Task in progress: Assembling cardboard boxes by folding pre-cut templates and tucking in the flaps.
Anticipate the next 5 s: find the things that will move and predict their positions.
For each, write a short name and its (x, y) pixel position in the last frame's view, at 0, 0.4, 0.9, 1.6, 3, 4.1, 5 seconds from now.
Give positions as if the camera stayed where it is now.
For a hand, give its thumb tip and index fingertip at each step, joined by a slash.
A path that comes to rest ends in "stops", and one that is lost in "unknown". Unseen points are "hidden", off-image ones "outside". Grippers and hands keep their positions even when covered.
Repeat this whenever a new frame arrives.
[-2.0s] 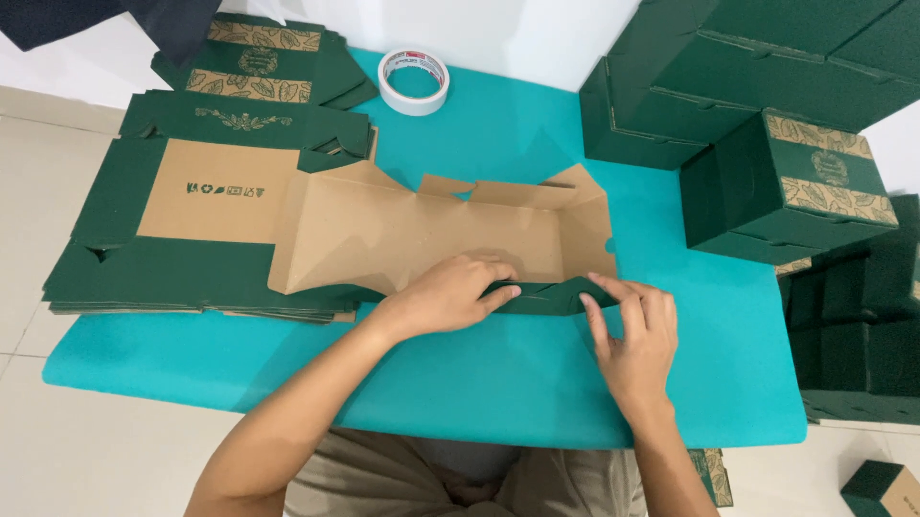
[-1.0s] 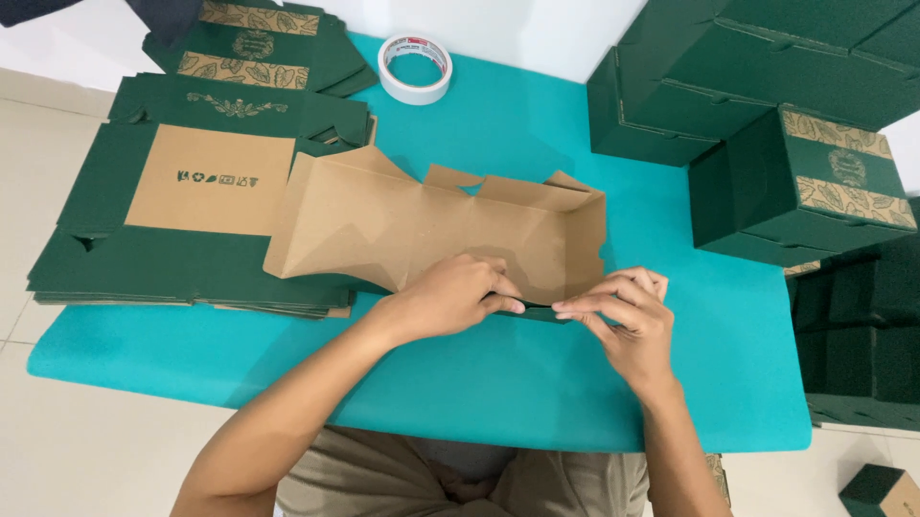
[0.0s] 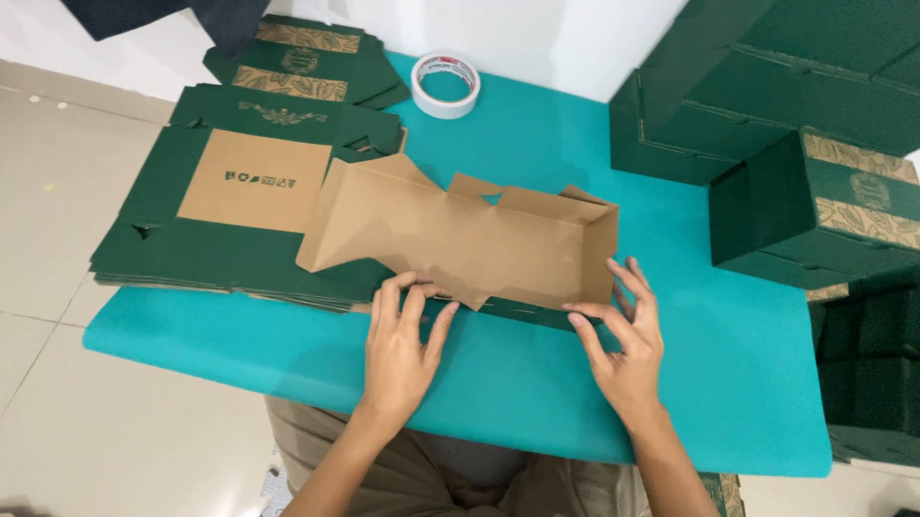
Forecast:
green and brown cardboard box: (463, 241) (465, 239) (471, 237) (489, 232) (569, 224) (587, 198) (599, 205)
left hand: (452, 305)/(441, 295) (490, 320)/(491, 314) (509, 307)/(496, 308) (521, 304)/(543, 294) (492, 243)/(516, 221) (515, 267)/(505, 264) (515, 264)/(506, 259)
right hand: (574, 307)/(567, 306) (576, 308)/(570, 313) (572, 313)/(572, 321) (572, 314)/(569, 320) (575, 350)/(594, 303) (591, 283)/(593, 284) (620, 295)/(628, 298)

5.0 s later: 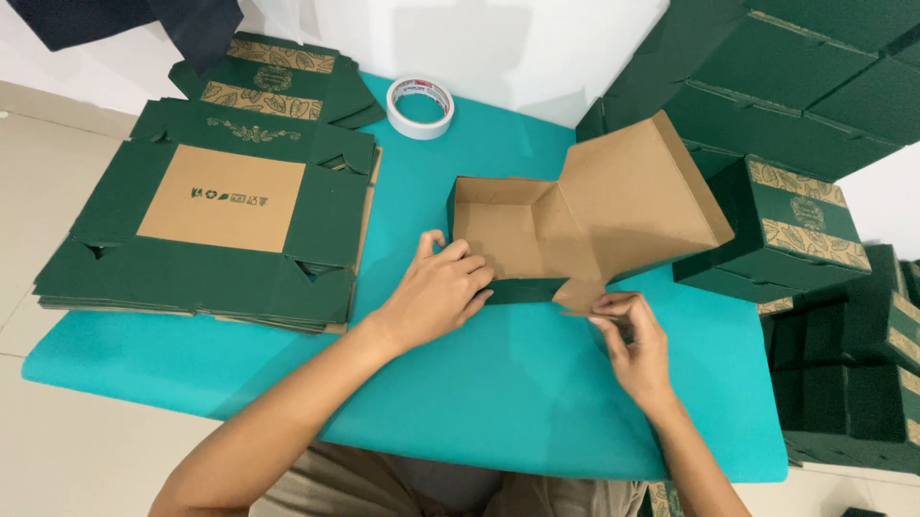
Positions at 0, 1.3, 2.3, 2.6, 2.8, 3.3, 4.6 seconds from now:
green and brown cardboard box: (572, 227) (567, 234) (547, 231) (544, 231) (544, 231) (549, 232) (526, 298)
left hand: (492, 286)/(483, 281) (496, 315)/(490, 290) (497, 303)/(478, 295) (484, 294)/(467, 288) (482, 290)/(466, 281) (497, 294)/(475, 303) (453, 325)/(443, 250)
right hand: (595, 314)/(602, 317) (561, 305)/(544, 304) (525, 304)/(545, 306) (528, 308)/(541, 309) (528, 307)/(543, 311) (530, 308)/(543, 314) (576, 322)/(584, 317)

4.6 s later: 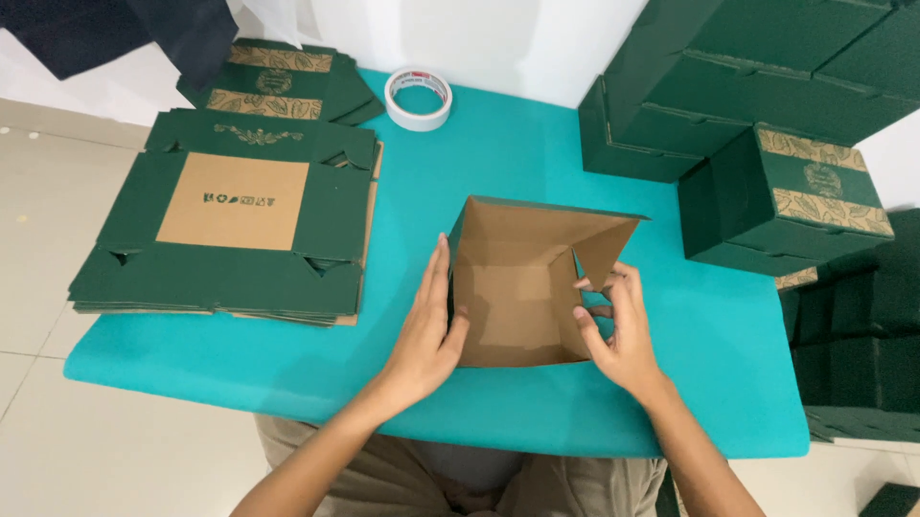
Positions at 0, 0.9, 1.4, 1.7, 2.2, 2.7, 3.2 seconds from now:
green and brown cardboard box: (529, 281) (527, 287) (519, 298) stops
left hand: (458, 309)/(445, 237) (438, 235)/(470, 198) (426, 297)/(462, 268) (442, 311)/(460, 269) (442, 322)/(458, 279) (441, 325)/(459, 279) (436, 318)/(458, 275)
right hand: (580, 303)/(588, 298) (645, 275)/(653, 225) (618, 315)/(617, 312) (610, 321)/(603, 313) (603, 338)/(599, 325) (597, 332)/(597, 323) (594, 336)/(590, 327)

